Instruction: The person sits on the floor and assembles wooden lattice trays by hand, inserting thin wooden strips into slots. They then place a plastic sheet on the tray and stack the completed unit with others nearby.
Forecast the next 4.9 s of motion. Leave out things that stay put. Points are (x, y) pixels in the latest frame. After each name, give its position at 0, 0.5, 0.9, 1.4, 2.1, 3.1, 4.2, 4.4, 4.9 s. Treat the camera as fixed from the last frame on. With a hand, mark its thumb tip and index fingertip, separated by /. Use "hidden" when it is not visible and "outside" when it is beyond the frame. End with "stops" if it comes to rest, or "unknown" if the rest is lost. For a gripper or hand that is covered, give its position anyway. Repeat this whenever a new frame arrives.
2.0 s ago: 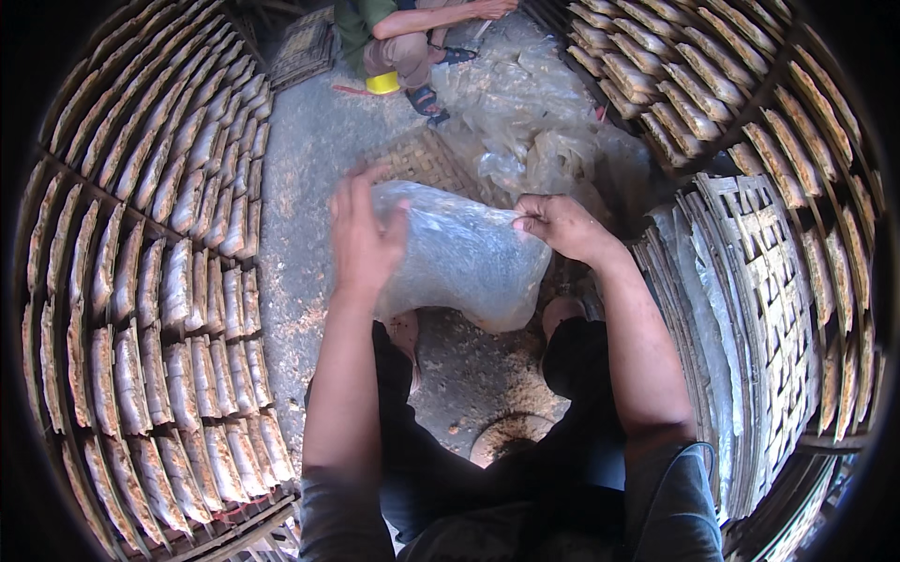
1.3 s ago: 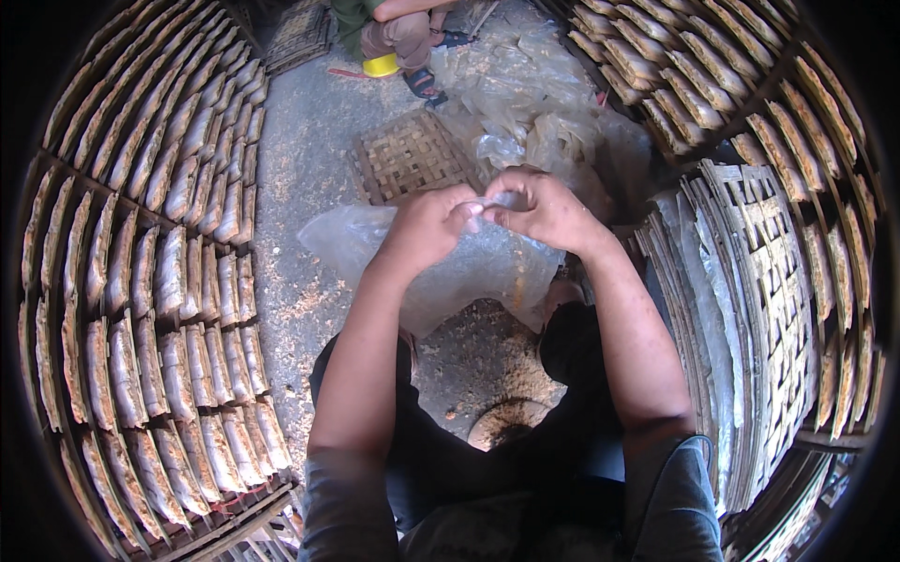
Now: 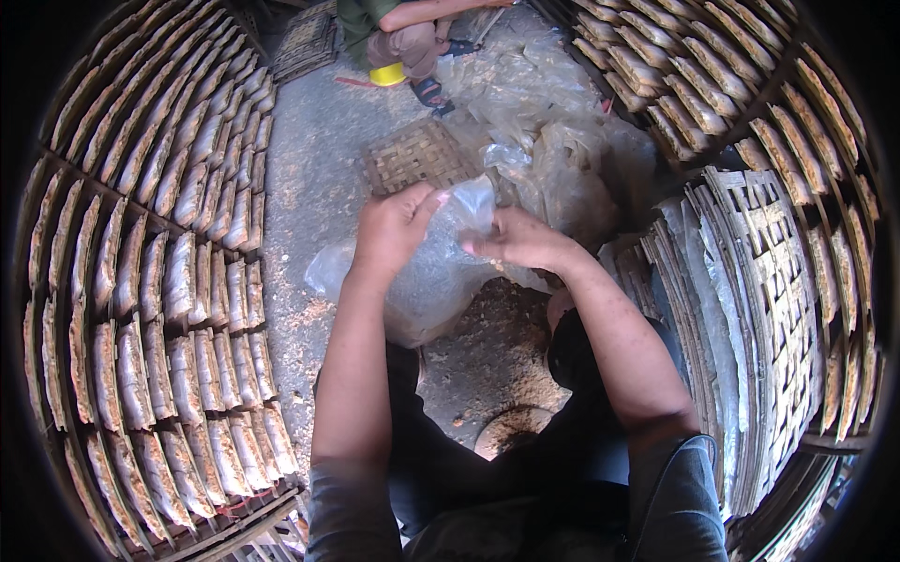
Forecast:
translucent plastic sheet: (433, 270) (434, 256) (435, 263) (493, 286) (452, 276) (486, 264) (461, 275) (458, 265) (442, 246)
left hand: (443, 199)/(437, 200) (395, 190)/(396, 190) (312, 183)/(293, 180) (457, 250)/(448, 246) (457, 246)/(452, 228) (449, 214)/(448, 218) (447, 205)/(449, 206) (433, 199)/(437, 201) (353, 174)/(354, 176)
right hand: (467, 248)/(471, 238) (480, 255)/(477, 244) (498, 251)/(498, 237) (503, 256)/(496, 239) (490, 237)/(479, 228) (499, 231)/(495, 208) (478, 233)/(473, 216) (497, 227)/(490, 211) (535, 211)/(535, 201)

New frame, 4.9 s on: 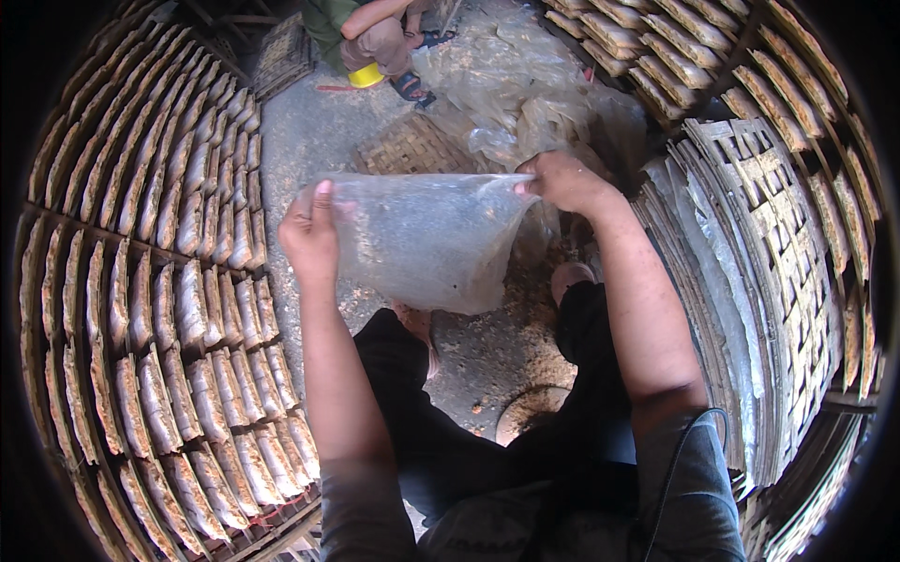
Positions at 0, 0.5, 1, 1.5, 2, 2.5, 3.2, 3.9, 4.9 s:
translucent plastic sheet: (425, 239) (496, 234) (499, 225) (429, 202) (385, 168) (851, 192) (865, 236) (771, 279) (789, 272)
left hand: (326, 184)/(330, 185) (471, 201)/(459, 164) (454, 181)/(461, 161) (314, 171)/(313, 160) (200, 227)/(206, 230) outside unknown
right hand: (516, 191)/(516, 181) (480, 190)/(470, 172) (483, 187)/(480, 174) (522, 212)/(522, 203) (531, 117)/(533, 123) unknown

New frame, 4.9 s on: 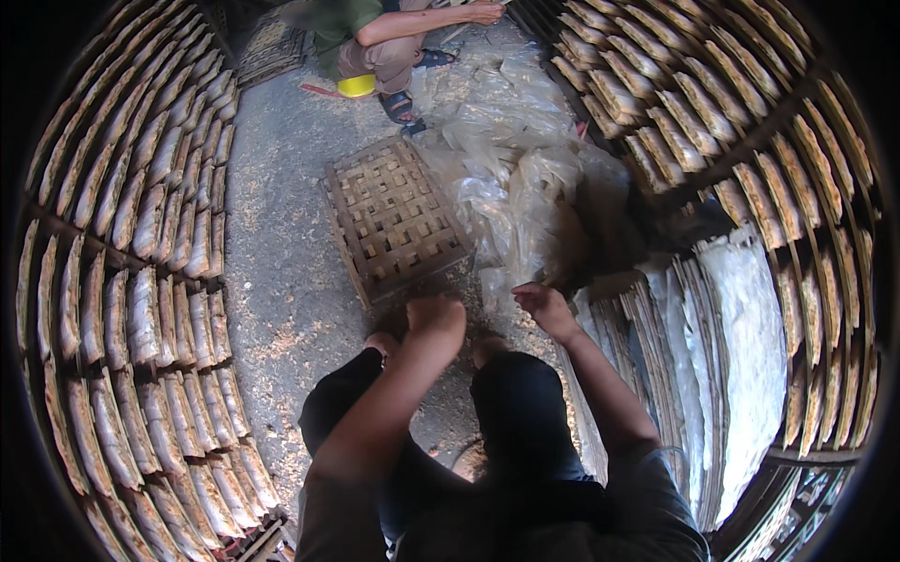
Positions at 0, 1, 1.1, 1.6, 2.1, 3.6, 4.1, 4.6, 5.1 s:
woven bamboo lattice tray: (761, 537) (761, 537) (761, 537) (761, 537) (761, 537) (778, 546) hidden hidden (623, 304)
left hand: (447, 321)/(444, 320) (442, 301)/(436, 301) (449, 294)/(447, 298) (457, 313)/(445, 310) (454, 287)/(441, 283) (480, 340)/(476, 329) (478, 341)/(471, 320) (551, 392)/(550, 344) (461, 336)/(495, 307)
right hand: (521, 296)/(515, 292) (494, 222)/(503, 198) (513, 219)/(523, 193) (434, 277)/(420, 258) (494, 289)/(481, 271) unknown

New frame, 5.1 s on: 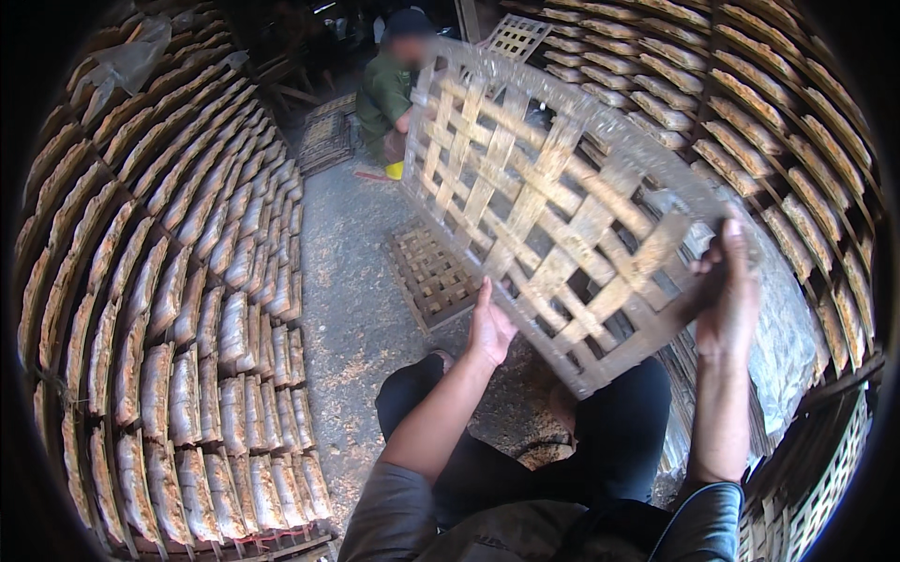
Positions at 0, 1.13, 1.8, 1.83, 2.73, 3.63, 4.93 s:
woven bamboo lattice tray: (562, 218) (492, 345) (492, 345) (496, 347) (510, 382) (527, 384) (544, 385)
left hand: (482, 280)/(510, 278) (402, 313)/(428, 298) (474, 336)/(465, 281) (479, 340)/(471, 281) (521, 346)/(507, 301) (539, 341)/(510, 293) (551, 342)/(546, 316)
right hand: (728, 221)/(719, 206) (570, 391)/(563, 397) (540, 394)/(532, 378) (546, 378)/(537, 361) (530, 346)/(538, 320) (545, 327)/(542, 311) (559, 319)/(569, 297)

